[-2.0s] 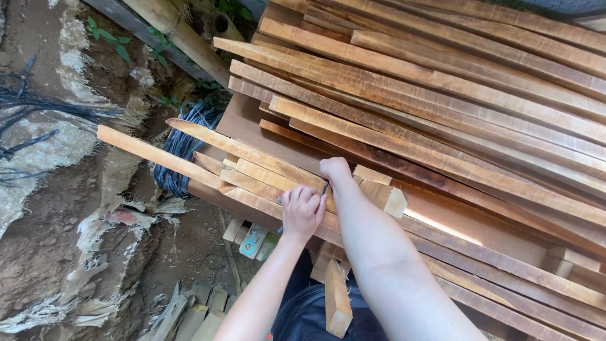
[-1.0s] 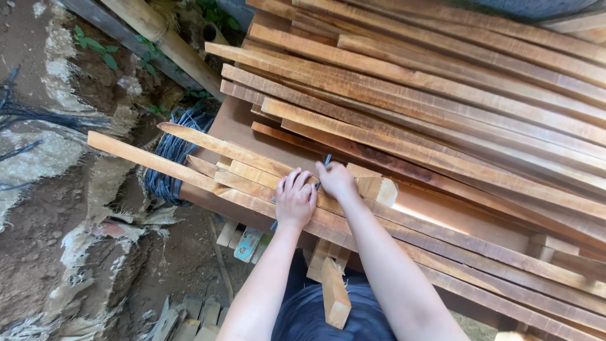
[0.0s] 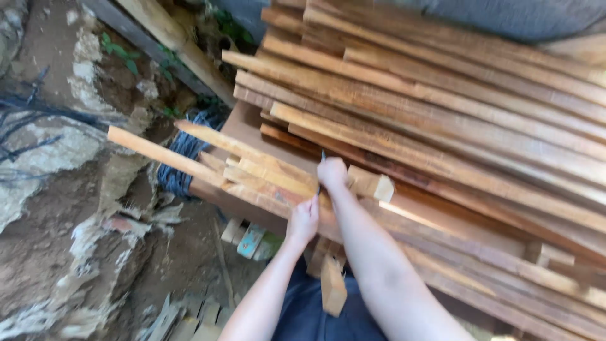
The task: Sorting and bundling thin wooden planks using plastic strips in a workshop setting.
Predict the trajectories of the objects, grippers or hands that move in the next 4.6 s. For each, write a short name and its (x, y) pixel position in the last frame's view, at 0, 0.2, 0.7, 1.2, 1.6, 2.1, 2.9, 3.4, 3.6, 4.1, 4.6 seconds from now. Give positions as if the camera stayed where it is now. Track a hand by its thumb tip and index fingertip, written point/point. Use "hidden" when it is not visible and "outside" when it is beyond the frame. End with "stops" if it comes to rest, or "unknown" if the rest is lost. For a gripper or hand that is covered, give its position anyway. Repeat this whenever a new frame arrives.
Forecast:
dark plastic tying strip: (318, 189) (319, 188) (317, 189) (318, 193) (318, 186) (320, 175) (320, 171) (321, 170) (320, 172) (317, 177) (323, 175)
left hand: (315, 199)/(316, 214) (314, 200)/(314, 219) (311, 200)/(311, 218) (320, 201)/(318, 218) (297, 179)/(295, 182) (300, 142)/(293, 139) (318, 170)/(317, 169) (319, 169)/(319, 172) (317, 170)/(317, 172) (319, 170)/(317, 172) (330, 166)/(324, 168)
right hand: (326, 167)/(328, 171) (323, 161)/(318, 163) (324, 173)/(315, 170) (326, 165)/(319, 164) (320, 161)/(319, 160) (320, 164)/(313, 170) (321, 163)/(317, 169) (321, 163)/(323, 160) (322, 174)/(320, 167) (322, 173)/(320, 175) (318, 180)/(323, 181)

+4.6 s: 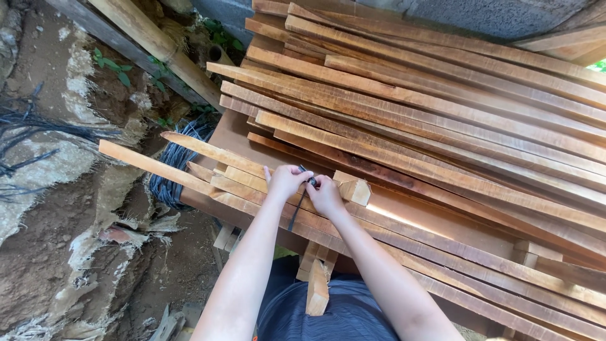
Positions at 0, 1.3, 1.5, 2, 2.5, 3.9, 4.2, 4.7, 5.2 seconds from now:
dark plastic tying strip: (309, 182) (306, 180) (304, 185) (310, 191) (310, 181) (300, 192) (300, 192) (305, 186) (309, 189)
left hand: (314, 174)/(309, 176) (311, 157)/(304, 164) (311, 160)/(306, 166) (312, 179)/(306, 179) (310, 184)/(310, 183) (278, 198)/(285, 212) (280, 203)/(287, 211) (287, 207)/(282, 223) (301, 194)/(297, 187)
right hand: (306, 187)/(310, 188) (304, 185)/(313, 172) (306, 172)/(304, 171) (313, 168)/(306, 173) (314, 160)/(305, 166) (275, 179)/(305, 190) (275, 182)/(299, 190) (297, 178)/(303, 179) (305, 177)/(307, 178)

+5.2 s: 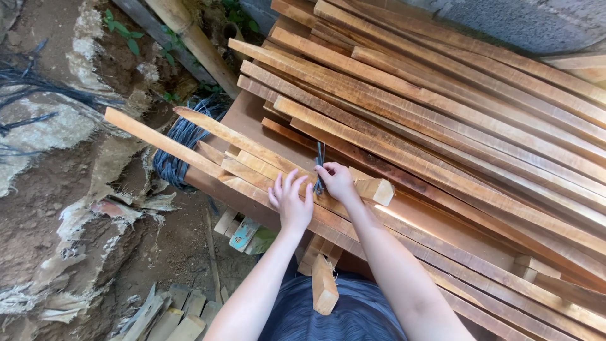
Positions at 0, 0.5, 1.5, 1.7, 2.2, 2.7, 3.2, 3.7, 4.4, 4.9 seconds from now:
dark plastic tying strip: (318, 182) (319, 167) (319, 179) stops
dark plastic tying strip: hidden hidden hidden hidden hidden hidden hidden hidden (193, 164) (206, 167)
bundle of thin wooden planks: (405, 246) (405, 246) (405, 246) (397, 242) (399, 245) (394, 246) (400, 250) (391, 243) stops
left hand: (312, 186)/(308, 179) (321, 174)/(319, 172) (284, 195)/(252, 198) (287, 184)/(283, 206) (289, 192)/(287, 202) (282, 180)/(284, 199) (287, 196)/(288, 207) (220, 214)/(224, 206) (189, 164)/(187, 159) (198, 164)/(194, 160)
right hand: (316, 169)/(318, 170) (316, 164)/(316, 165) (309, 170)/(329, 158) (296, 170)/(317, 185) (287, 174)/(309, 181) (301, 170)/(312, 176) (299, 176)/(315, 176) (275, 169)/(280, 161) (195, 167)/(205, 173) (199, 188)/(207, 188)

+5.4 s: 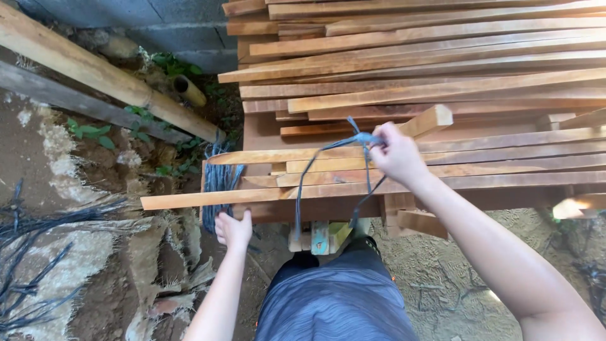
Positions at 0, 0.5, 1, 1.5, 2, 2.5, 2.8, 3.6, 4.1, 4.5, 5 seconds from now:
dark plastic tying strip: (369, 140) (378, 145) (372, 146) (382, 148) (545, 185) (547, 174) (535, 172) (554, 170) (556, 173) (554, 178) (558, 173)
bundle of thin wooden planks: (464, 166) (471, 161) (461, 161) (459, 167) (467, 158) (467, 158) (457, 165) (473, 159) (486, 162) (495, 159) (517, 154)
left hand: (249, 209)/(224, 211) (361, 161)/(353, 187) (358, 162)/(352, 181) (355, 161)/(344, 194) (478, 184)/(467, 170) (569, 164)/(540, 131) (570, 138)/(533, 137) (567, 137)/(524, 150) (586, 143)/(529, 150) (579, 148)/(540, 156) (583, 180)/(577, 130)
right hand: (373, 151)/(373, 139) (372, 147)/(379, 152) (350, 157)/(358, 150) (378, 149)/(368, 136) (535, 192)/(530, 200) (550, 177)/(525, 192) (530, 176)/(511, 199) (554, 164)/(525, 187) (555, 167)/(526, 188) (555, 166)/(525, 192) (562, 163)/(528, 188)

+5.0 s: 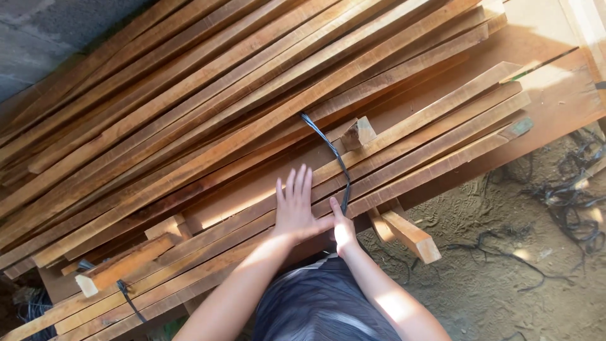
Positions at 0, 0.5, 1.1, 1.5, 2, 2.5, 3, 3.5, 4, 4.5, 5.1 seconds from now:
dark plastic tying strip: (347, 197) (349, 195) (349, 193) (345, 195) (352, 211) (349, 177) (373, 256) (336, 228) (292, 171) (307, 160) (305, 154)
left hand: (338, 221)/(311, 172) (322, 237)/(312, 187) (321, 235)/(313, 186) (317, 238)/(310, 189) (317, 237)/(309, 188) (316, 237)/(310, 188) (316, 233)/(309, 186) (326, 228)/(306, 182) (306, 179)/(293, 186) (311, 166)/(314, 174) (313, 166)/(314, 178)
right hand: (331, 197)/(334, 216) (335, 193)/(342, 214) (334, 191)/(342, 207) (331, 197)/(339, 211) (332, 226)/(341, 238) (353, 181)/(340, 175) (386, 269)/(385, 271) (333, 225)/(331, 227) (320, 223)/(323, 218) (333, 228)/(328, 231) (335, 194)/(331, 210)

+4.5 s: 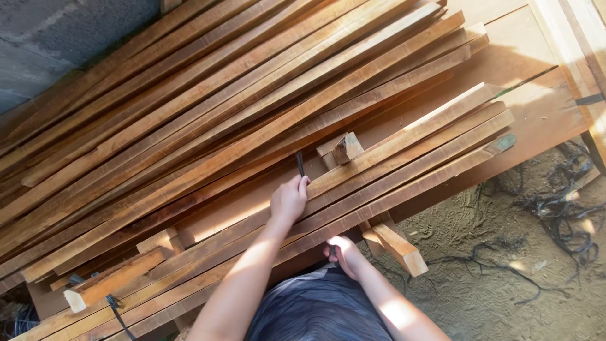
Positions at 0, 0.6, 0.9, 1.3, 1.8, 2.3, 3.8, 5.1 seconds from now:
dark plastic tying strip: (302, 170) (300, 165) (304, 166) (306, 159) (305, 171) (300, 179) (326, 208) (293, 159)
bundle of thin wooden planks: (218, 263) (214, 258) (214, 261) (217, 246) (201, 258) (197, 270) stops
left hand: (306, 177)/(309, 185) (308, 176)/(309, 188) (312, 175)/(312, 182) (304, 172)/(309, 182) (309, 180)/(308, 179) (303, 182)/(306, 175) (296, 178)/(299, 171) (296, 169)/(301, 174)
right hand: (329, 239)/(324, 241) (330, 205)/(327, 220) (330, 199)/(328, 216) (336, 205)/(329, 211) (324, 205)/(324, 232) (330, 244)/(330, 252) (324, 194)/(315, 206) (297, 179)/(300, 180)

